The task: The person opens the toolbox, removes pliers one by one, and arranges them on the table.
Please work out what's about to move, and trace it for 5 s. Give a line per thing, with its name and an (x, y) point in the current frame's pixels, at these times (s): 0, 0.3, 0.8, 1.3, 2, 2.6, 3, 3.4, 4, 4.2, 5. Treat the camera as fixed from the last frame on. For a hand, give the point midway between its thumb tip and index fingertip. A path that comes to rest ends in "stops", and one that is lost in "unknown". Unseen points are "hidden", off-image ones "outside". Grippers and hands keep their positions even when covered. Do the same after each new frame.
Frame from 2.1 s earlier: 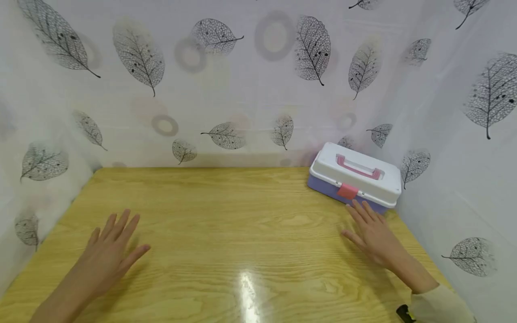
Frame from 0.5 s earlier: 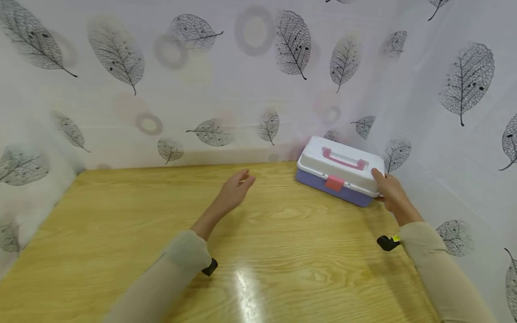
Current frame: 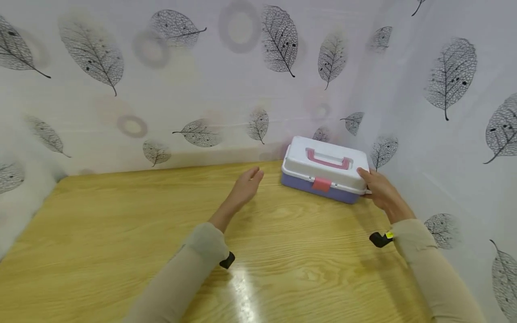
white and purple toolbox: (325, 170) (310, 176) (297, 182) (288, 186) (260, 198) (239, 208) (226, 215) stops
left hand: (260, 169) (260, 170) (258, 172) (250, 177) (218, 192) (193, 205) (177, 216) (175, 218) (176, 210) stops
right hand: (361, 167) (347, 171) (333, 177) (324, 179) (297, 189) (277, 197) (266, 201) (268, 203) (268, 246) (251, 250) (232, 246)

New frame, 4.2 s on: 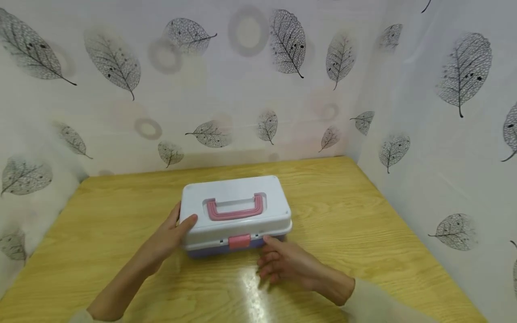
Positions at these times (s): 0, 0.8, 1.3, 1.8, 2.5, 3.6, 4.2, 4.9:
left hand: (189, 206) (189, 206) (190, 206) (188, 205) (189, 205) (188, 211) (186, 232) (184, 233)
right hand: (260, 247) (242, 243) (242, 245) (239, 241) (241, 253) (277, 247) (285, 210) (281, 203)

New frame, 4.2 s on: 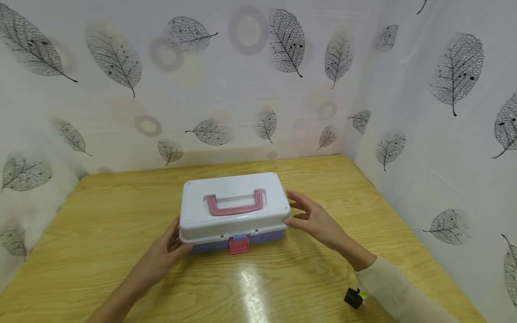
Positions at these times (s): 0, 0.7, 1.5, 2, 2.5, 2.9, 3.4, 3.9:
white and purple toolbox: (235, 213) (233, 211) (231, 208) (230, 207) (230, 206) (231, 202) stops
right hand: (284, 206) (281, 200) (280, 188) (276, 180) (276, 168) (275, 145) (272, 141) (267, 153)

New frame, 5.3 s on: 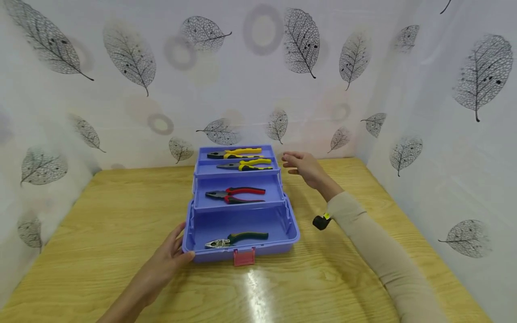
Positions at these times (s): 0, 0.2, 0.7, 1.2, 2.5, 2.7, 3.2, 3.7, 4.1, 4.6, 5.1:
yellow and black combination pliers: (235, 154) (235, 154) (235, 154) (231, 154) (227, 152) (226, 152) (225, 152) (224, 153) (224, 153) (234, 130) (288, 108)
right hand: (283, 155) (281, 149) (262, 146) (251, 147) (247, 153) (245, 152) (243, 151) (230, 163) (231, 161) (243, 139) (300, 123)

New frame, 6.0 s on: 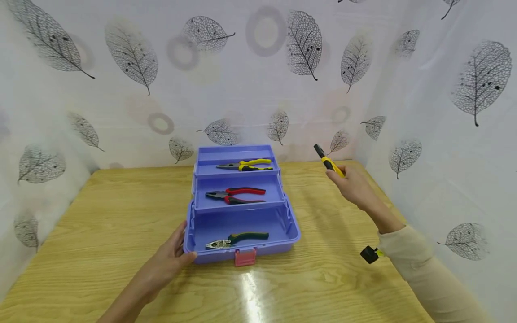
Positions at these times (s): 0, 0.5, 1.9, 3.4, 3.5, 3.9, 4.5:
yellow and black combination pliers: (329, 164) (315, 194) (307, 206) (305, 214) stops
yellow and black needle-nose pliers: (245, 165) (245, 165) (245, 165) (245, 165) (246, 165) (237, 167) (222, 166)
right hand: (329, 173) (317, 203) (305, 215) (256, 170) (254, 171) (249, 170) (237, 163)

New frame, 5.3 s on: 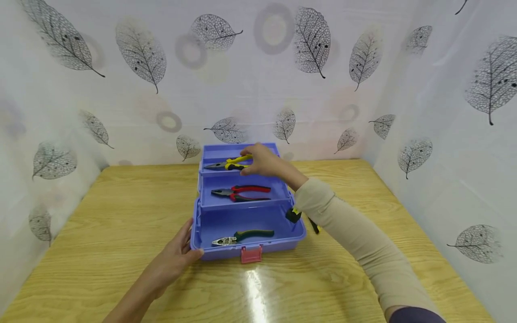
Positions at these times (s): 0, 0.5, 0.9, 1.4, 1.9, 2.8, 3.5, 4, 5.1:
yellow and black needle-nose pliers: (231, 164) (232, 162) (246, 132) (328, 113) (358, 154) (340, 201) stops
right hand: (240, 165) (237, 170) (250, 141) (328, 126) (358, 162) (341, 212) (338, 212) (335, 204) (254, 191)

